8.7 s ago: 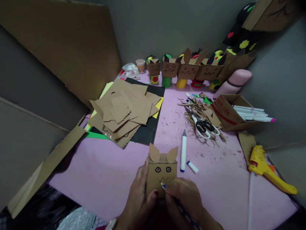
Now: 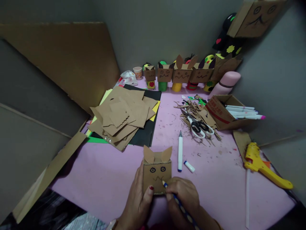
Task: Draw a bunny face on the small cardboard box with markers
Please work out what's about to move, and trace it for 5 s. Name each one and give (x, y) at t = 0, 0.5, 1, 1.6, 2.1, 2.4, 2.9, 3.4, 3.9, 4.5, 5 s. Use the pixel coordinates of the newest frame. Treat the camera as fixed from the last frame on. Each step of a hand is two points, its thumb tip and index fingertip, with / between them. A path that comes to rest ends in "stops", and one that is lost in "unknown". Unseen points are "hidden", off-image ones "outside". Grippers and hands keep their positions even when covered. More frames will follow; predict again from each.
blue pencil with white dots: (181, 205) (181, 204) (182, 204) (173, 207) (171, 206) (171, 205) (172, 206) (173, 207) (174, 205) (176, 204) (177, 204)
right hand: (170, 192)/(167, 199) (171, 190)/(167, 198) (172, 190)/(168, 196) (163, 199)/(160, 204) (161, 198)/(157, 201) (161, 199)/(156, 200) (163, 197)/(159, 202) (164, 197)/(160, 203) (165, 196)/(161, 202) (165, 193)/(161, 197) (167, 194)/(163, 199)

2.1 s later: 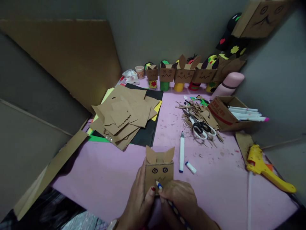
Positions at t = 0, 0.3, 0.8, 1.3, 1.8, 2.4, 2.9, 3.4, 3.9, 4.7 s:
blue pencil with white dots: (174, 207) (173, 206) (174, 208) (175, 208) (176, 207) (178, 205) (179, 205) (180, 207) (181, 207) (185, 206)
right hand: (163, 199)/(159, 202) (163, 199)/(158, 201) (165, 198)/(161, 203) (166, 198)/(162, 204) (167, 197)/(163, 203) (167, 194)/(163, 197) (169, 195)/(165, 199) (171, 195)/(166, 201) (172, 197)/(168, 201) (175, 193)/(170, 197)

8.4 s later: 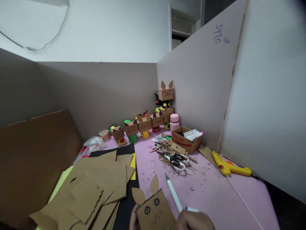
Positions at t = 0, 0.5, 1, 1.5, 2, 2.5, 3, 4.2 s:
small cardboard bunny box: hidden (156, 218) (160, 227) (161, 228) (161, 228) (162, 228) (163, 229) outside

